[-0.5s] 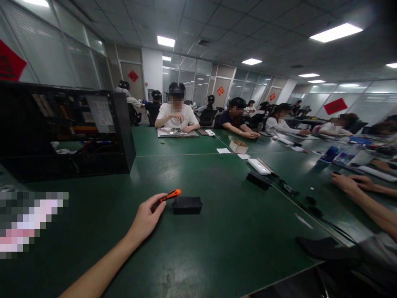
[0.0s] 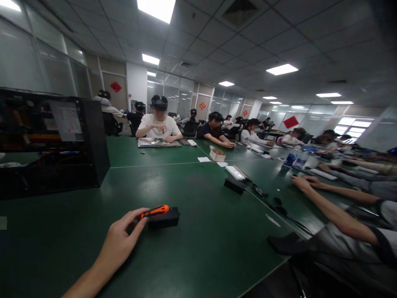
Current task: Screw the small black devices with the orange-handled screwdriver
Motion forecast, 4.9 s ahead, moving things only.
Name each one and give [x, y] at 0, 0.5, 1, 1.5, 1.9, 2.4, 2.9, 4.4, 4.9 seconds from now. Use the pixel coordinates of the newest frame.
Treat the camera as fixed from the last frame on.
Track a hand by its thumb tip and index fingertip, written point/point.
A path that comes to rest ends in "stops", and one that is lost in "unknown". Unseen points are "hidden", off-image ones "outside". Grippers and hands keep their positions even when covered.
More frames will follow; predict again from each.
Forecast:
orange-handled screwdriver: [148, 214] [156, 215] [154, 200] [180, 188] [178, 194] [176, 194] [176, 195] [176, 203] [170, 211]
small black box device: [164, 219] [164, 219] [164, 219] [167, 219] [167, 224] [168, 222] [169, 227] stops
left hand: [147, 219]/[149, 211] [154, 220]/[159, 212] [154, 210]/[155, 198] [168, 224]/[168, 212] [167, 226]/[168, 215] [172, 220]/[173, 212] [172, 225]/[178, 217] [166, 238]/[169, 220] [169, 236]/[170, 221]

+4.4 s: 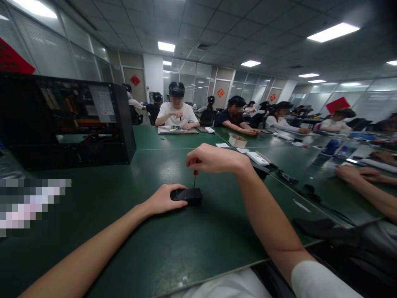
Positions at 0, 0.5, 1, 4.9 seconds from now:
left hand: [187, 204]/[188, 191] [189, 203]/[189, 192] [189, 202]/[190, 191] [197, 205]/[198, 193]
right hand: [193, 169]/[189, 170] [190, 174]/[184, 177] [192, 172]/[184, 175] unknown

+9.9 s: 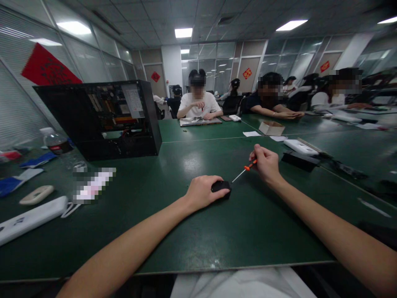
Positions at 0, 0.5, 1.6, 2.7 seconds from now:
orange-handled screwdriver: [249, 166] [245, 168] [240, 177] [226, 176]
right hand: [255, 144]/[252, 158] [251, 147]/[249, 160] [236, 165]/[243, 176] [227, 179]/[224, 176]

